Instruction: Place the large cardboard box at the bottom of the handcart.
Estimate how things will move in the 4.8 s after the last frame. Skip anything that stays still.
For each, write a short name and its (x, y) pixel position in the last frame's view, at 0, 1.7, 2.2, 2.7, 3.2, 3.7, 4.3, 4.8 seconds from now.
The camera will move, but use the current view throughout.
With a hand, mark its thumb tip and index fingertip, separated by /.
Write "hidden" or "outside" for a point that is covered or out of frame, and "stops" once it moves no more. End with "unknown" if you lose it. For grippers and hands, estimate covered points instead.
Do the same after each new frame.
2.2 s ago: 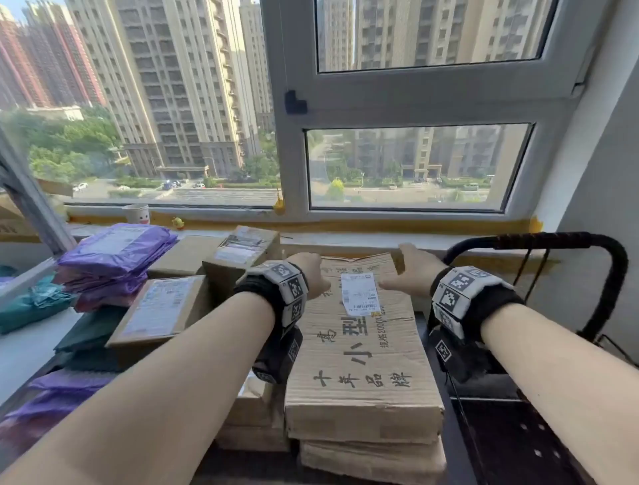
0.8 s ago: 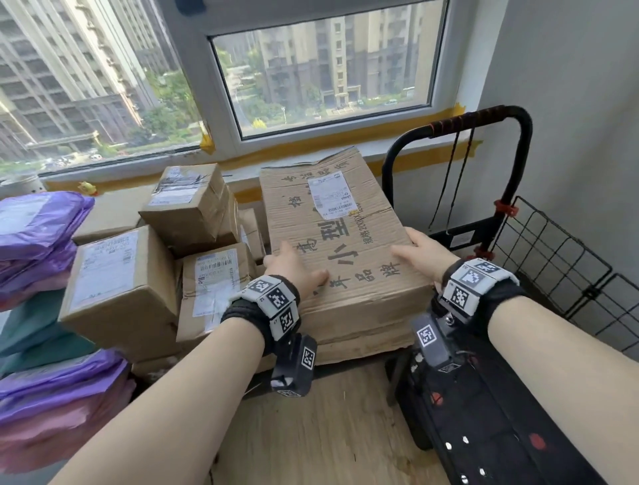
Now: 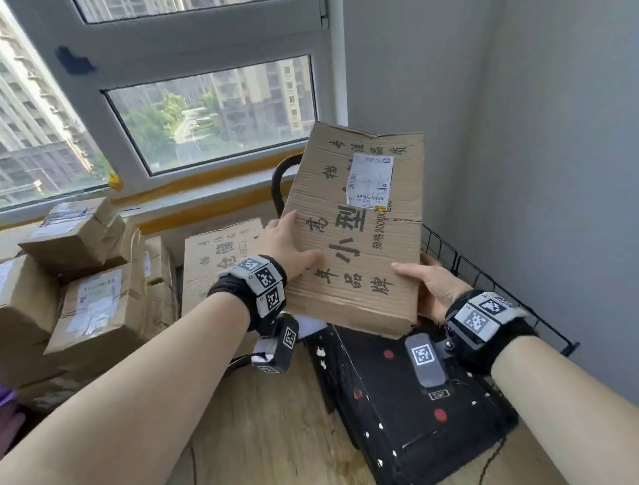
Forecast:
large cardboard box printed 小型: (357, 228) (364, 226) (369, 264) (367, 272) (275, 266) stops
large cardboard box printed 仓储: (218, 262) (218, 262) (218, 262) (218, 262) (218, 262) (218, 262) (218, 262) (245, 286)
left hand: (322, 251)/(295, 210) (349, 258)/(340, 253) (355, 275)/(347, 274) (356, 283)/(349, 283) (360, 272)/(352, 276) (330, 251)/(327, 257) (208, 297)/(203, 298) (216, 326)/(185, 328)
right hand: (387, 271)/(397, 258) (374, 290)/(374, 301) (357, 314)/(374, 331) (365, 317)/(369, 321) (376, 296)/(372, 296) (353, 262)/(351, 258) (259, 286)/(274, 286) (259, 300)/(285, 299)

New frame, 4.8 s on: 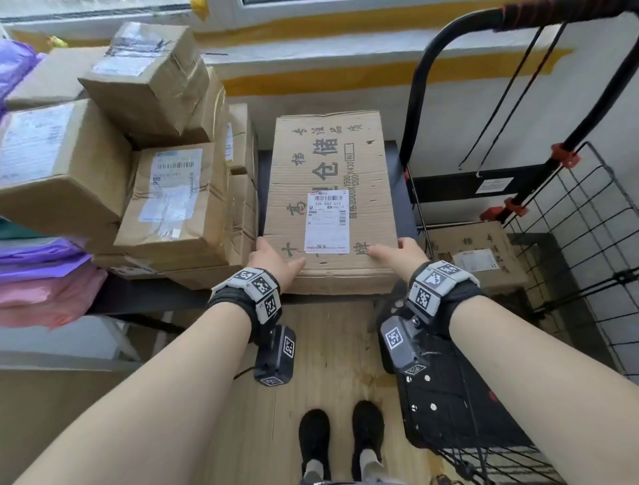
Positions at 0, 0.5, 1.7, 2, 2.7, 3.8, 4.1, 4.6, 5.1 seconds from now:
large cardboard box printed 仓储: (329, 198) (329, 200) (540, 167) (590, 191) (560, 195) (508, 221) (496, 237) (469, 248) (459, 241)
left hand: (301, 257)/(263, 244) (305, 261)/(265, 242) (447, 274)/(420, 258) (534, 277)/(511, 268) (538, 253)/(514, 228) (516, 252)/(461, 235) (500, 264)/(448, 242) (465, 270)/(428, 254) (447, 280)/(411, 253)
right hand: (362, 245)/(388, 245) (380, 244)/(389, 249) outside outside outside (608, 227)/outside (576, 246)/(618, 240) (528, 258)/(556, 252) (507, 258)/(536, 246)

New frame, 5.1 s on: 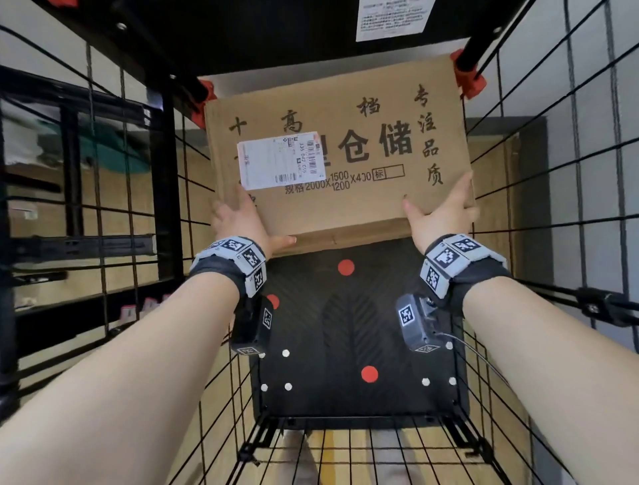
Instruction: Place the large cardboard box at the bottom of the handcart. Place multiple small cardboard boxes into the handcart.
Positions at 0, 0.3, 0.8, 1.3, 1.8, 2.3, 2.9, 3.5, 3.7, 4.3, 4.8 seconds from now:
large cardboard box printed 仓储: (341, 155) (344, 159) (343, 158) (339, 158) (344, 161) (341, 164) (211, 243) stops
left hand: (296, 239)/(238, 185) (294, 244)/(239, 187) (294, 239)/(219, 229) (287, 224)/(261, 240) (258, 216)/(226, 237) (266, 225)/(247, 245) (224, 387)/(236, 337) unknown
right hand: (409, 199)/(474, 172) (411, 209)/(475, 185) (429, 198)/(457, 220) (418, 203)/(444, 208) (420, 215)/(455, 218) (407, 226)/(433, 235) (361, 376)/(369, 371) unknown

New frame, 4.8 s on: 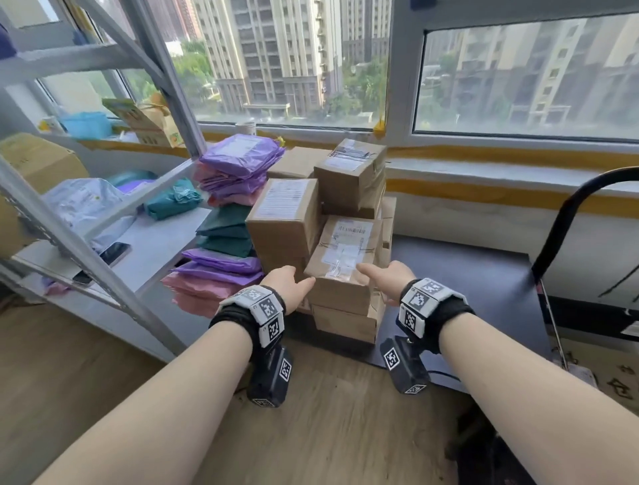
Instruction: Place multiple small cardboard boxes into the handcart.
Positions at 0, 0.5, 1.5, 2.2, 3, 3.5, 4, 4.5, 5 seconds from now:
small taped box with blue-marked label: (344, 260) (357, 259) (425, 308) (477, 335) outside outside outside outside outside
small box with red-marked label: (347, 320) (347, 320) (357, 287) (396, 293) outside outside outside outside outside
left hand: (313, 276)/(292, 269) (328, 270)/(321, 271) (344, 303)/(326, 311) (371, 310)/(351, 306) outside/(619, 418) outside outside/(636, 472) outside outside
right hand: (357, 263)/(380, 274) (365, 261)/(385, 269) (437, 319)/(445, 320) (495, 356)/(501, 361) outside outside outside outside outside

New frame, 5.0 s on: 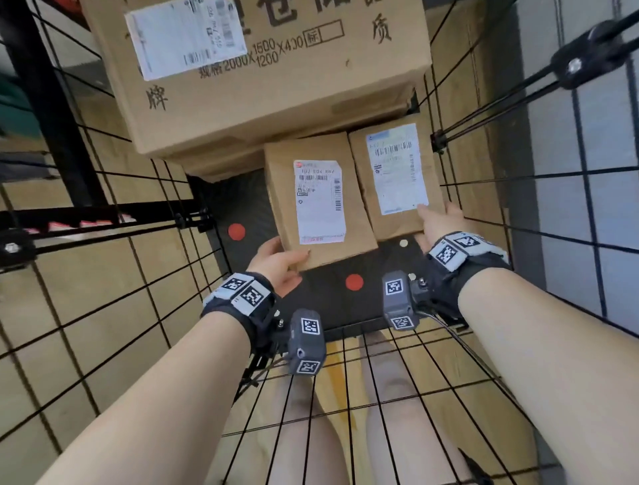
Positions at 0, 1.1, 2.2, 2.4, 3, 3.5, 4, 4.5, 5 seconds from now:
small taped box with blue-marked label: (397, 175) (397, 167) (377, 244) stops
small box with red-marked label: (319, 200) (314, 197) (302, 246) stops
left hand: (306, 254)/(289, 240) (299, 226)/(286, 202) outside/(108, 233) unknown
right hand: (419, 206)/(433, 201) (370, 234)/(403, 200) (294, 361)/(326, 293) unknown

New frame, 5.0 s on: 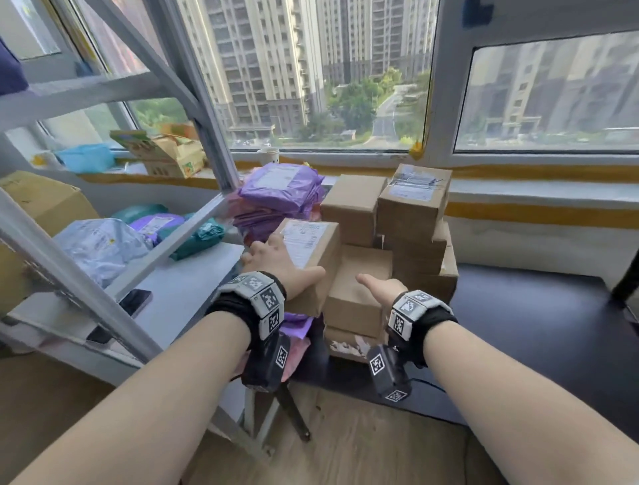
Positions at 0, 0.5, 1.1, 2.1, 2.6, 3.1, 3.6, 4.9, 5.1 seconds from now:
small box with large white label: (303, 260) (296, 267) (366, 264) outside outside outside outside outside outside
small box with large blue-marked label: (357, 290) (352, 287) (450, 290) outside outside outside outside outside outside
left hand: (322, 270)/(276, 242) (310, 275)/(277, 250) (391, 287)/(338, 244) outside outside outside outside outside outside
right hand: (356, 274)/(376, 289) (348, 290)/(382, 286) (441, 293)/(501, 294) outside outside outside outside outside outside

